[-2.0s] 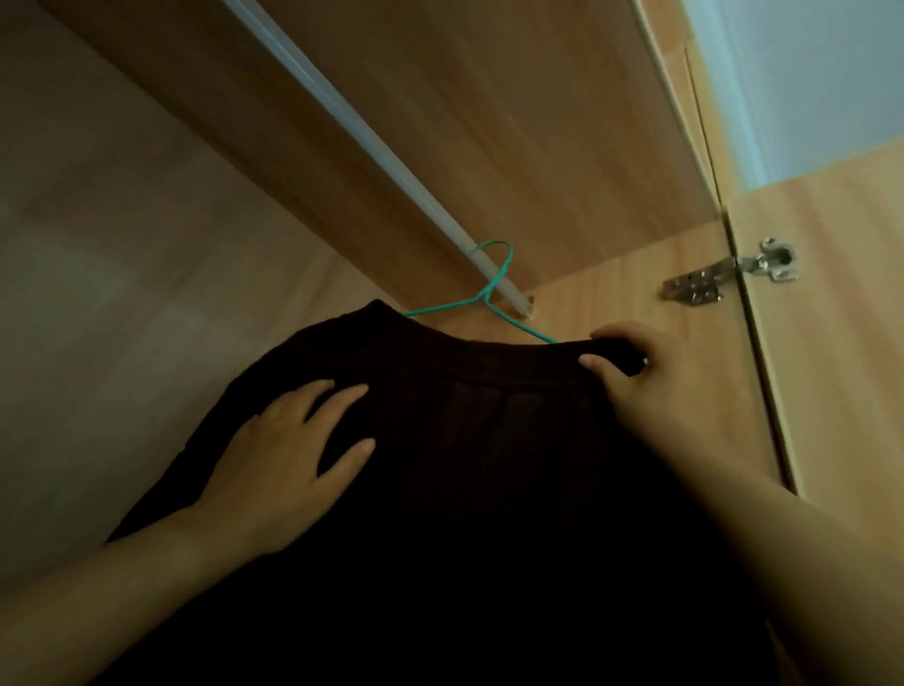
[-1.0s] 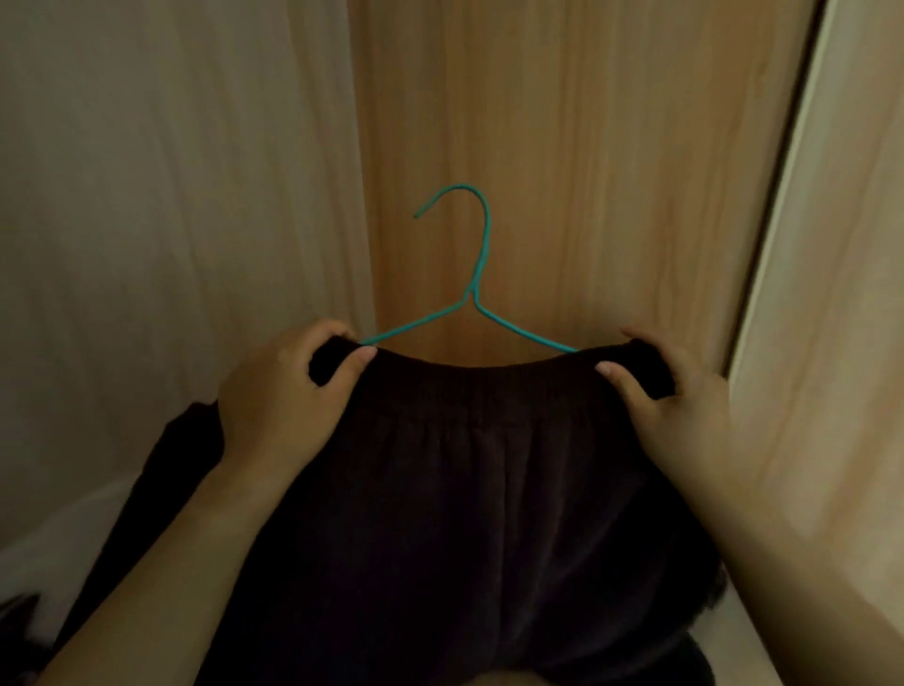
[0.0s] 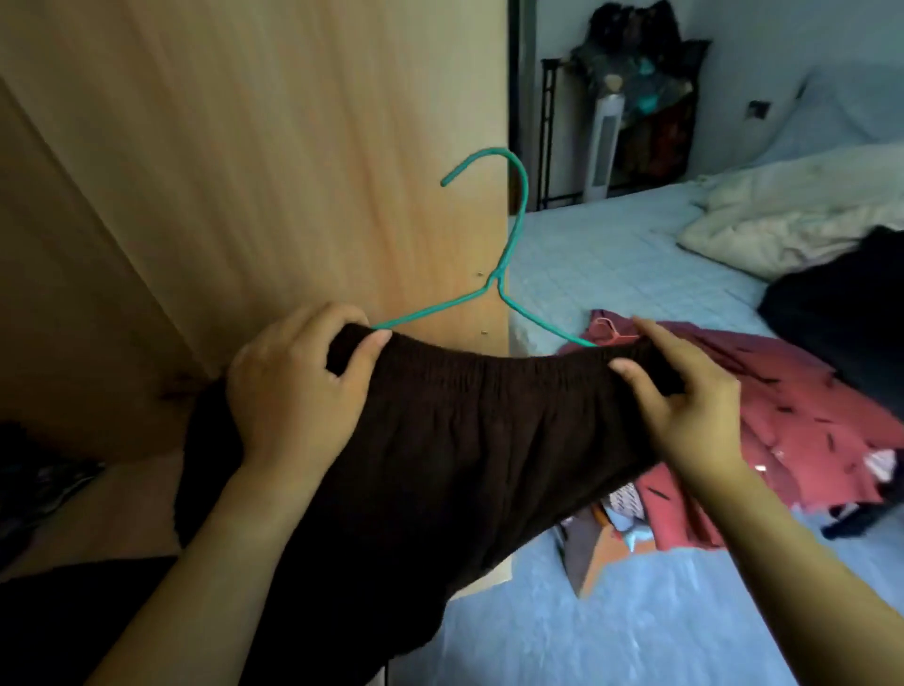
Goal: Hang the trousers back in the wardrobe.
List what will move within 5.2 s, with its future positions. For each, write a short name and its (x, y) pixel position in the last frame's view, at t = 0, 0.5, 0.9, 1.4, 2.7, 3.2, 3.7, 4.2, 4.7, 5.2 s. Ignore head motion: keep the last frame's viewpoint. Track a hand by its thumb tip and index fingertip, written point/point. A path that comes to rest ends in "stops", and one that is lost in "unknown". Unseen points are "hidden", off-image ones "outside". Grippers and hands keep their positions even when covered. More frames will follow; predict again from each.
dark brown trousers on a teal hanger: (445, 516) outside outside outside outside (896, 284) (875, 289) (880, 291) (901, 270) outside
left hand: (381, 326)/(362, 331) outside/(886, 337) outside outside (855, 248)/(827, 238) (826, 267)/(806, 265) (793, 272)/(774, 272) (797, 283)/(780, 284) (814, 262)/(816, 258) (897, 233)/(876, 244)
right hand: (617, 357)/(630, 319) outside outside outside outside (901, 254)/(896, 244) (869, 254)/(864, 248) (874, 255)/(866, 244) (894, 237)/(883, 227) outside

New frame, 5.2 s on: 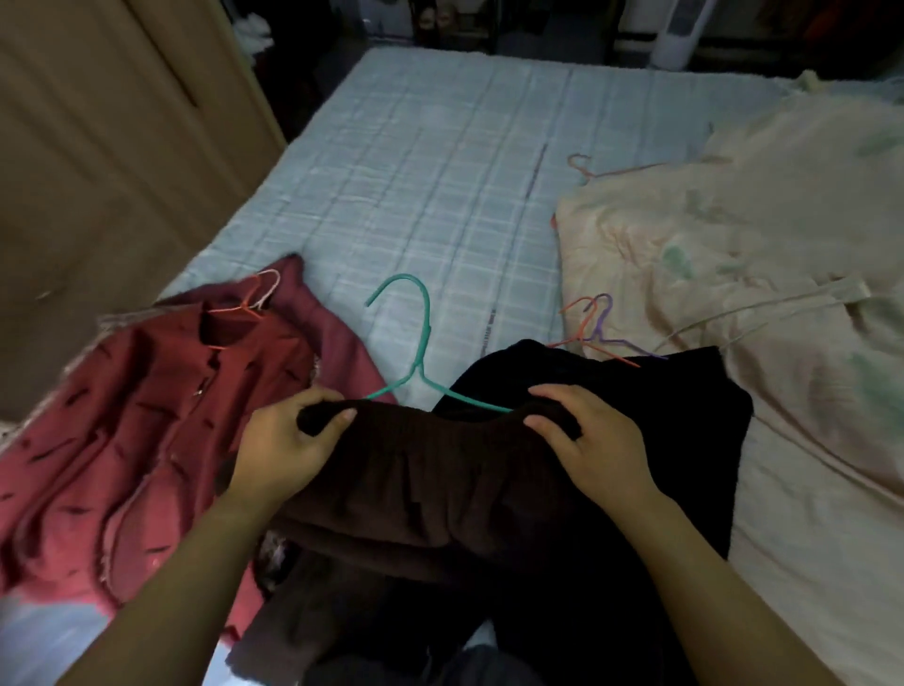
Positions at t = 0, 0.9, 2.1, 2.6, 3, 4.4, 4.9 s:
dark brown trousers on a teal hanger: (424, 530) outside hidden hidden hidden hidden hidden
left hand: (352, 412)/(347, 404) outside unknown
right hand: (524, 415)/(528, 388) outside unknown

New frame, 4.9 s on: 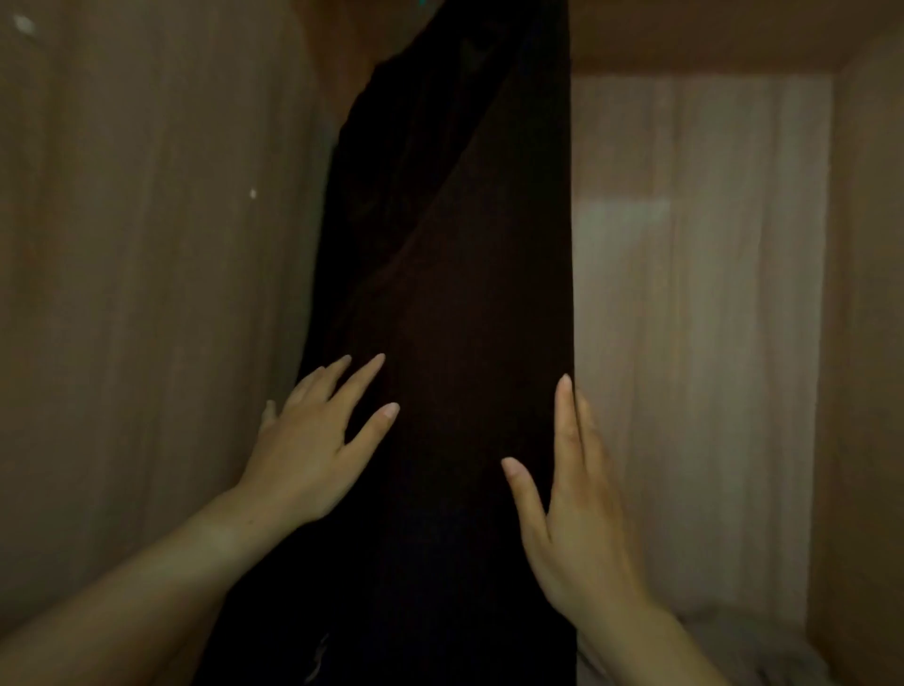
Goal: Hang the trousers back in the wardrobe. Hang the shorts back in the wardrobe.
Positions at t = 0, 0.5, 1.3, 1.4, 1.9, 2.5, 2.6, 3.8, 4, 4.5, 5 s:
left hand: (389, 407)/(379, 349) outside unknown
right hand: (507, 462)/(579, 377) outside unknown

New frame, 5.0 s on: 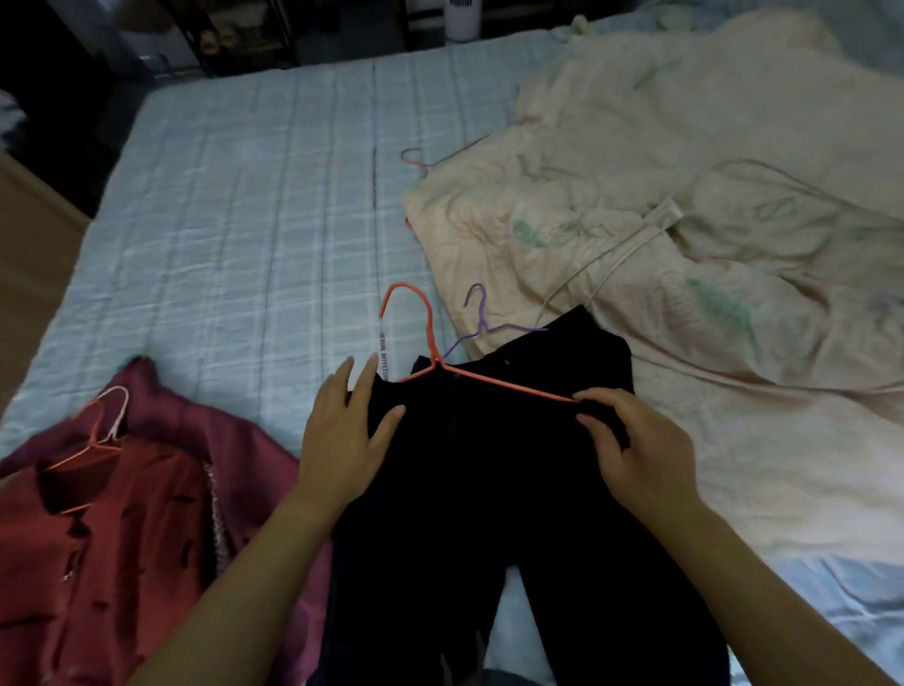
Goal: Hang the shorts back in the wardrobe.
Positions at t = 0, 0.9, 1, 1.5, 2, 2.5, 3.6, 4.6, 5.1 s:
black trousers on an orange hanger: (494, 502) outside outside outside outside hidden hidden hidden hidden
left hand: (399, 405)/(375, 361) outside outside unknown
right hand: (586, 410)/(574, 393) outside outside unknown

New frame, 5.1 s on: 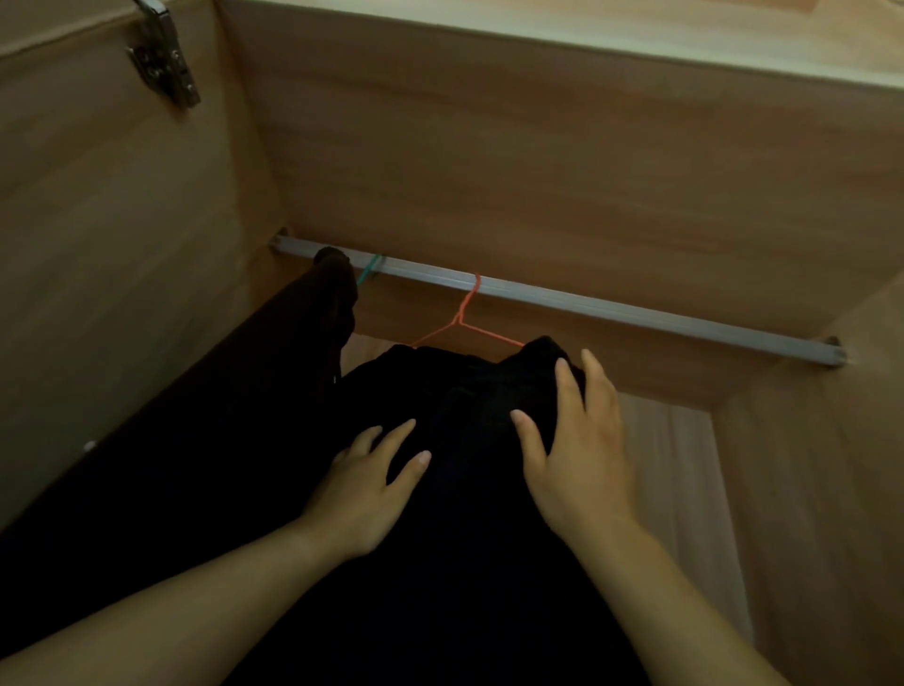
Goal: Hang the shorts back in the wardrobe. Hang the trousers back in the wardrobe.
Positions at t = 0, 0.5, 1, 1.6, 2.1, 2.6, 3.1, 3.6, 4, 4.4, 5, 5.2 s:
black trousers on an orange hanger: (459, 516) (449, 593) stops
left hand: (424, 447)/(414, 410) outside unknown
right hand: (518, 404)/(560, 348) outside unknown

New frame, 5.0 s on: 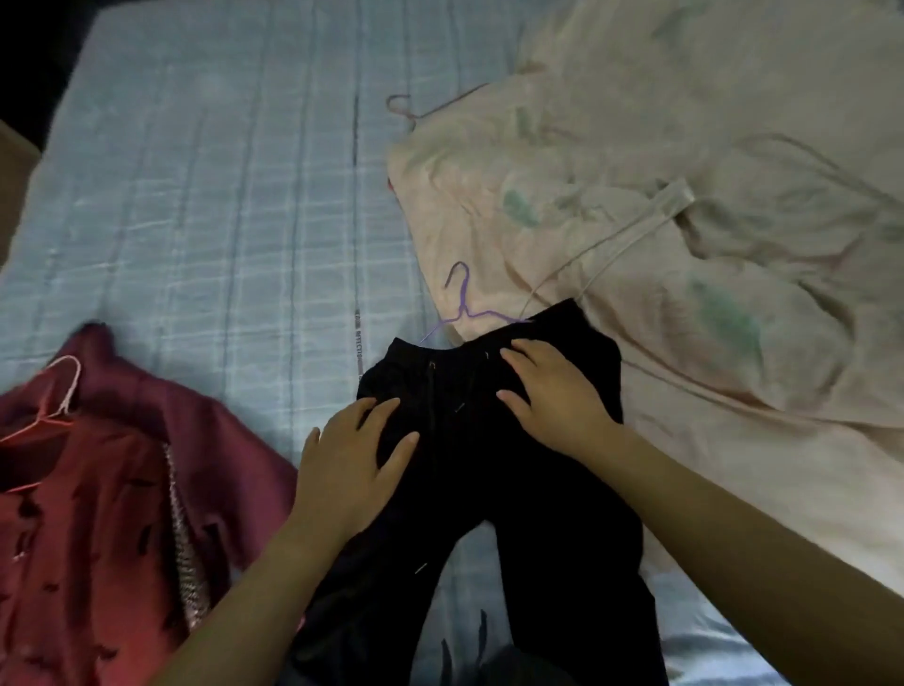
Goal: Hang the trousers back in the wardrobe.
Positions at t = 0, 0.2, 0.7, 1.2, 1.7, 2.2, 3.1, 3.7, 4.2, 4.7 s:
black drawstring trousers on a purple hanger: (487, 460) (487, 460) (475, 451) (491, 495) (410, 626) outside outside hidden hidden hidden
left hand: (412, 435)/(395, 401) (419, 395)/(403, 374) (407, 377)/(390, 354) (387, 380)/(388, 395) (153, 685)/(174, 655) outside unknown
right hand: (503, 394)/(510, 353) (497, 365)/(502, 323) (496, 345)/(492, 341) (580, 373)/(558, 360) (468, 508)/(470, 415) outside unknown

